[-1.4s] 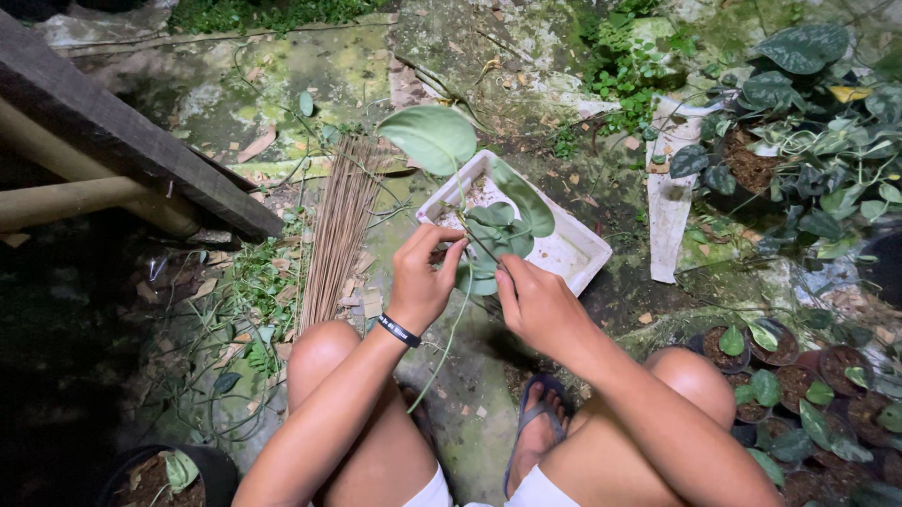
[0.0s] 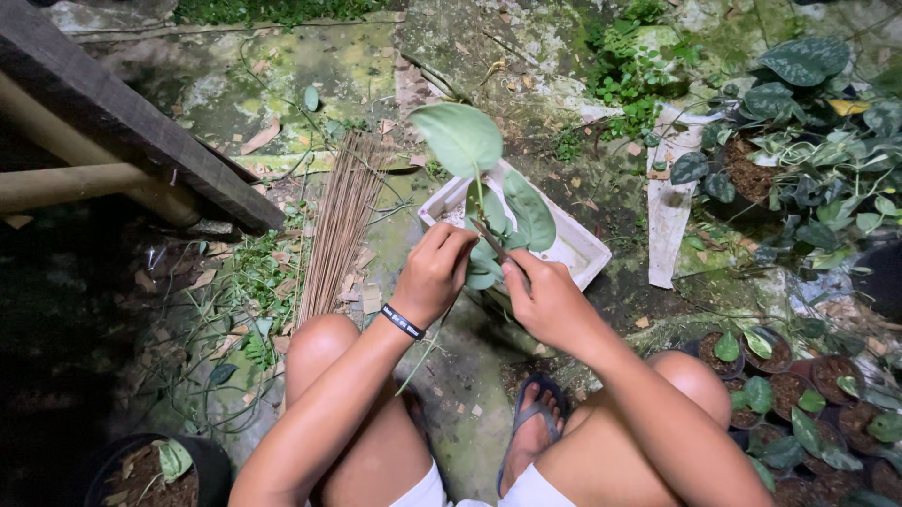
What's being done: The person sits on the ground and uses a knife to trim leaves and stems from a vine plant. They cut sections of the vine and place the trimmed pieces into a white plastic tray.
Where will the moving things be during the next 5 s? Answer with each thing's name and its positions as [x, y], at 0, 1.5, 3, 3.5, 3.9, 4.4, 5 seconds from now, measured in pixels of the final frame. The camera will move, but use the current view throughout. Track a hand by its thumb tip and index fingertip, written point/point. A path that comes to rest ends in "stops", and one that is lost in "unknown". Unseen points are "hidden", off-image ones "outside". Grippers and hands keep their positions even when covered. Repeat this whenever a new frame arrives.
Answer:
small knife: [498, 249] [491, 239] [549, 210] [544, 224] [706, 161] [766, 178] [747, 163]
short two-leaf vine cutting: [479, 263] [480, 264] [478, 254] [502, 295] [593, 237] [686, 164] [659, 141]
long leafy vine: [479, 172] [474, 180] [525, 193] [534, 197] [534, 197] [515, 211] [475, 165]
left hand: [470, 246]/[472, 237] [472, 240]/[470, 233] [452, 217]/[450, 208] [498, 253]/[499, 228] [466, 200]/[470, 200] [561, 257]/[534, 242] [464, 212]/[469, 207]
right hand: [505, 267]/[507, 268] [496, 257]/[497, 255] [523, 239]/[542, 242] [514, 260]/[518, 244] [648, 194]/[682, 193] [744, 160]/[751, 162] [726, 141]/[737, 155]

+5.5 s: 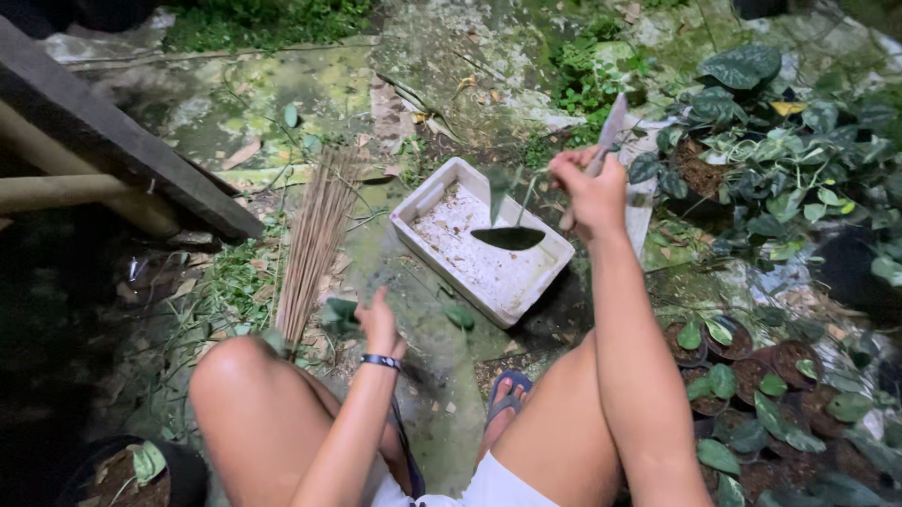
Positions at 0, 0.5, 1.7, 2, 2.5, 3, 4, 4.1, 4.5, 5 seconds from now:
small knife: [598, 158] [508, 192] [503, 215] [475, 260] [478, 261] [490, 230] [493, 249] [491, 252] [467, 260] [475, 249]
short two-leaf vine cutting: [519, 211] [452, 255] [455, 279] [459, 267] [449, 274] [460, 267] [457, 269] [457, 269] [461, 275] [464, 275]
long leafy vine: [335, 318] [297, 347] stops
left hand: [379, 283]/[367, 286] [423, 239]/[432, 223] [442, 261]/[440, 253] [446, 253]/[454, 242] [450, 255]/[455, 241] [461, 270]/[460, 254] [461, 263]/[468, 262] [455, 257]/[463, 258] [448, 257]/[459, 252] [445, 253]/[457, 249]
right hand: [556, 161]/[581, 164] [471, 213]/[497, 210] [497, 235]/[504, 237] [475, 271]/[477, 262] [464, 269]/[469, 257] [473, 248]/[472, 248] [475, 258]/[478, 245] [477, 261]/[478, 247] [472, 268]/[472, 252] [479, 256]/[476, 242]

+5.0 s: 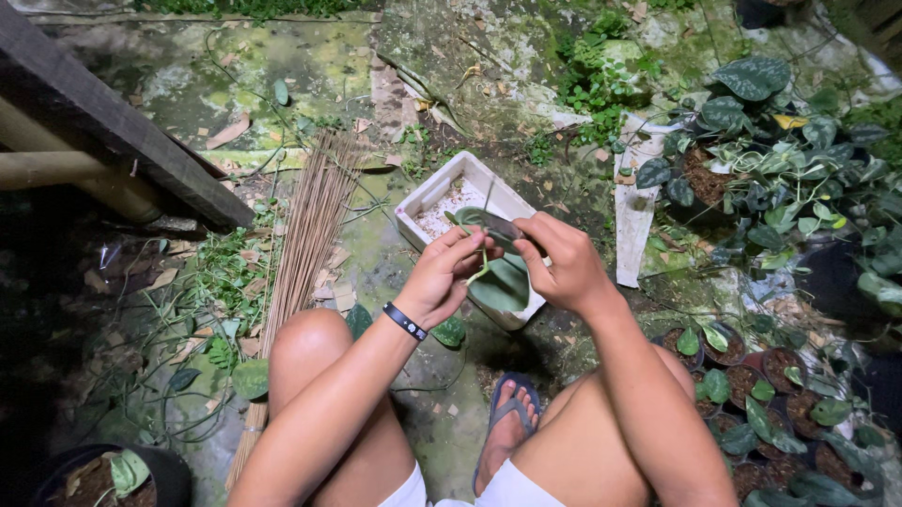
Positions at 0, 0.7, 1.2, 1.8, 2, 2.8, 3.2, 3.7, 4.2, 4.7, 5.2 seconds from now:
small knife: [513, 234] [501, 246] [501, 248] [501, 253] [502, 253] [547, 242] [553, 204] [496, 222] [484, 228] [472, 212] [470, 213]
short two-leaf vine cutting: [490, 261] [486, 264] [488, 265] [492, 269] [490, 269] [487, 260] [383, 170] [363, 81] [335, 37] [328, 121] [386, 187]
left hand: [474, 238]/[484, 234] [481, 246]/[496, 239] [482, 246]/[495, 242] [482, 255]/[496, 255] [482, 255]/[495, 255] [480, 240]/[489, 244] [415, 189]/[413, 182] [413, 175]/[408, 165] [406, 166]/[400, 157] [393, 175]/[389, 165] [425, 223]/[427, 198]
right hand: [517, 242]/[515, 227] [511, 257]/[512, 242] [508, 258]/[516, 247] [512, 263]/[521, 253] [513, 261]/[524, 253] [549, 244]/[544, 242] [533, 208]/[536, 209] [491, 232]/[493, 224] [489, 234]/[490, 229] [459, 220]/[459, 218] [443, 213]/[438, 212]

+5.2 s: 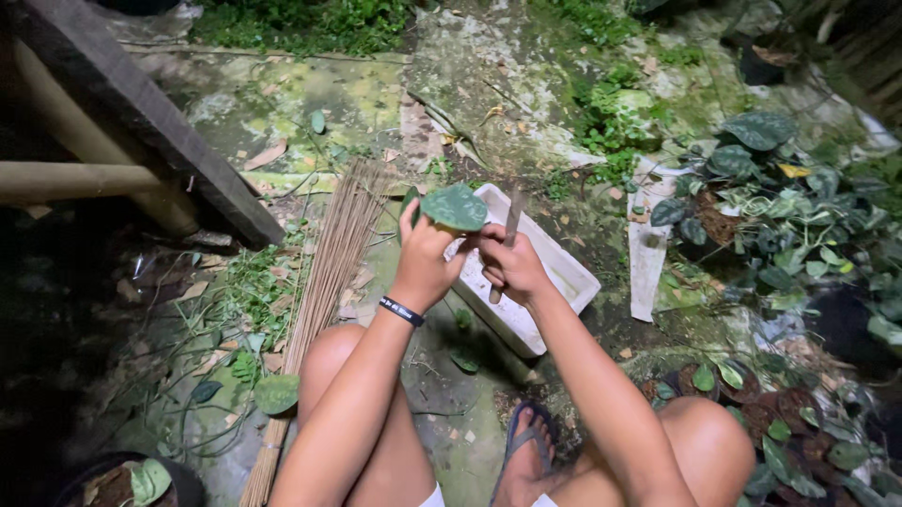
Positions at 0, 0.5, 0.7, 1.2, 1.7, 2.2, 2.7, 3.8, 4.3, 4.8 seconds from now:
small knife: [507, 242] [555, 278] [554, 287] [568, 292] [478, 412] [476, 405] [515, 318] [502, 307] [529, 304] [558, 287]
short two-leaf vine cutting: [454, 214] [521, 266] [514, 276] [533, 279] [536, 288] stops
long leafy vine: [410, 347] [410, 347] [410, 347] [410, 347] [410, 347] [410, 347] [429, 322] [452, 311] [520, 359] [512, 280]
left hand: [467, 249]/[472, 227] [470, 307]/[464, 282] [469, 307]/[462, 289] [474, 309]/[467, 289] [482, 309]/[469, 294] [446, 306]/[435, 302] [434, 336]/[432, 325] [431, 250]/[417, 242] [498, 339]/[497, 310] [426, 273]/[421, 272]
right hand: [482, 241]/[477, 240] [530, 283]/[532, 276] [529, 292]/[529, 285] [550, 296]/[550, 293] [484, 416]/[478, 401] [487, 410]/[487, 397] [505, 320]/[506, 313] [480, 327]/[485, 314] [514, 339]/[512, 331] [543, 277]/[527, 268]

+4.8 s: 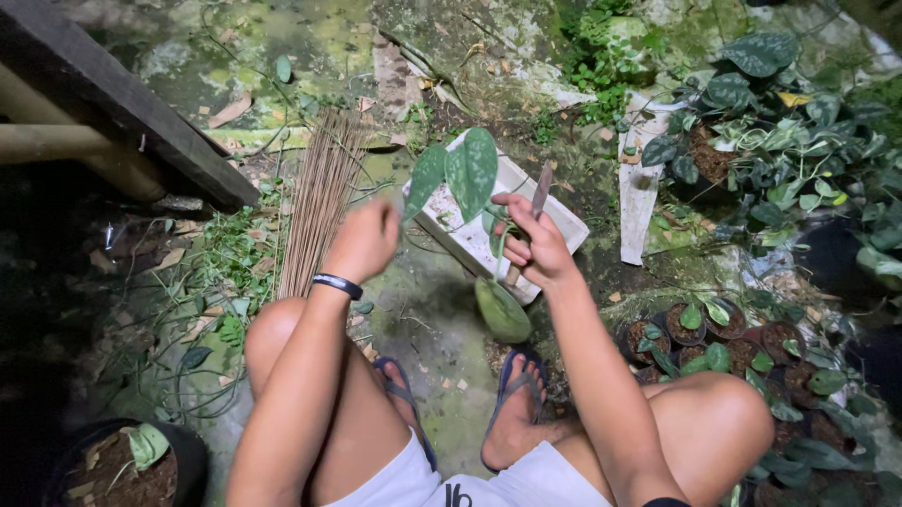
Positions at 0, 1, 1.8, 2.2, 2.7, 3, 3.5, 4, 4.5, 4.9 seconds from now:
small knife: [531, 218] [525, 214] [512, 249] [517, 242] [527, 220] [524, 220] [506, 222] [537, 219] [543, 205] [527, 216]
long leafy vine: [468, 197] [435, 190] [439, 184] [433, 198] [435, 207] [427, 200] [422, 204] [457, 214] [478, 206] [454, 250]
left hand: [395, 215]/[389, 215] [439, 201]/[434, 208] [446, 203]/[438, 206] [457, 212]/[444, 203] [463, 232]/[438, 217] [453, 212]/[450, 214] [445, 203]/[447, 201] [482, 223]/[475, 206] [492, 248]/[494, 224] [475, 229]/[472, 220]
right hand: [516, 209]/[500, 201] [488, 230]/[488, 214] [491, 223]/[488, 219] [508, 212]/[502, 214] [502, 213]/[502, 217] [500, 216]/[493, 211] [494, 224]/[488, 223] [508, 208]/[506, 219] [509, 208]/[512, 215] [498, 220]/[498, 218]

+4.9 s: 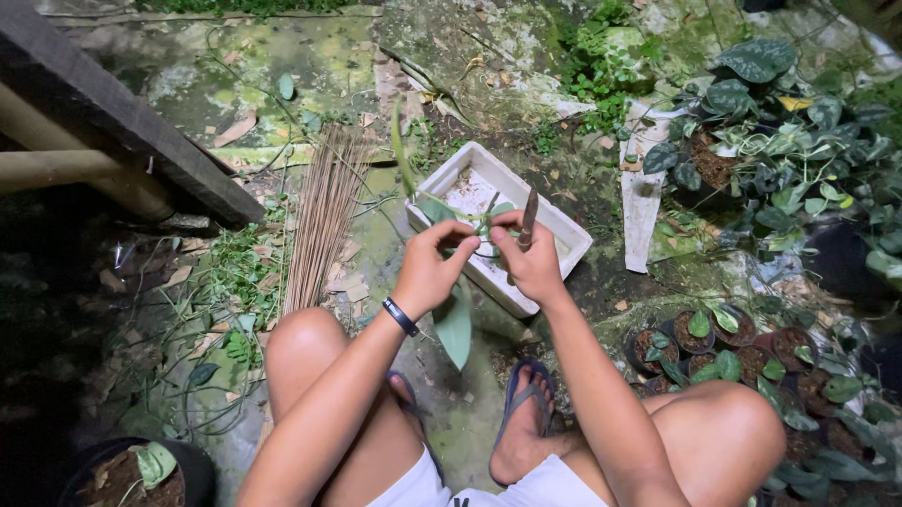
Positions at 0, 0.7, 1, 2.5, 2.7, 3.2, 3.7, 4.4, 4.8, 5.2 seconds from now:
small knife: [526, 228] [481, 243] [480, 246] [481, 243] [503, 253] [540, 226] [551, 223] [492, 224] [503, 199] [481, 220]
long leafy vine: [454, 268] [451, 269] [449, 272] [440, 276] [442, 275] [432, 289] [385, 291] [358, 347] [381, 341] [433, 270]
vine cutting with yellowish leaf: hidden hidden hidden hidden hidden [471, 255] [461, 249] [447, 240] [468, 201] [448, 199]
left hand: [474, 244]/[470, 234] [457, 237]/[462, 232] [460, 243]/[467, 235] [465, 246]/[470, 244] [470, 247]/[473, 246] [459, 241]/[458, 238] [393, 217]/[395, 211] [401, 288]/[404, 282] [385, 258]/[396, 239] [402, 213]/[405, 199]
right hand: [497, 234]/[496, 231] [483, 249]/[482, 239] [479, 251]/[494, 253] [486, 245]/[500, 251] [499, 241]/[509, 245] [520, 238]/[522, 243] [524, 230]/[524, 229] [470, 234]/[475, 230] [477, 209]/[479, 202] [460, 255]/[455, 237]

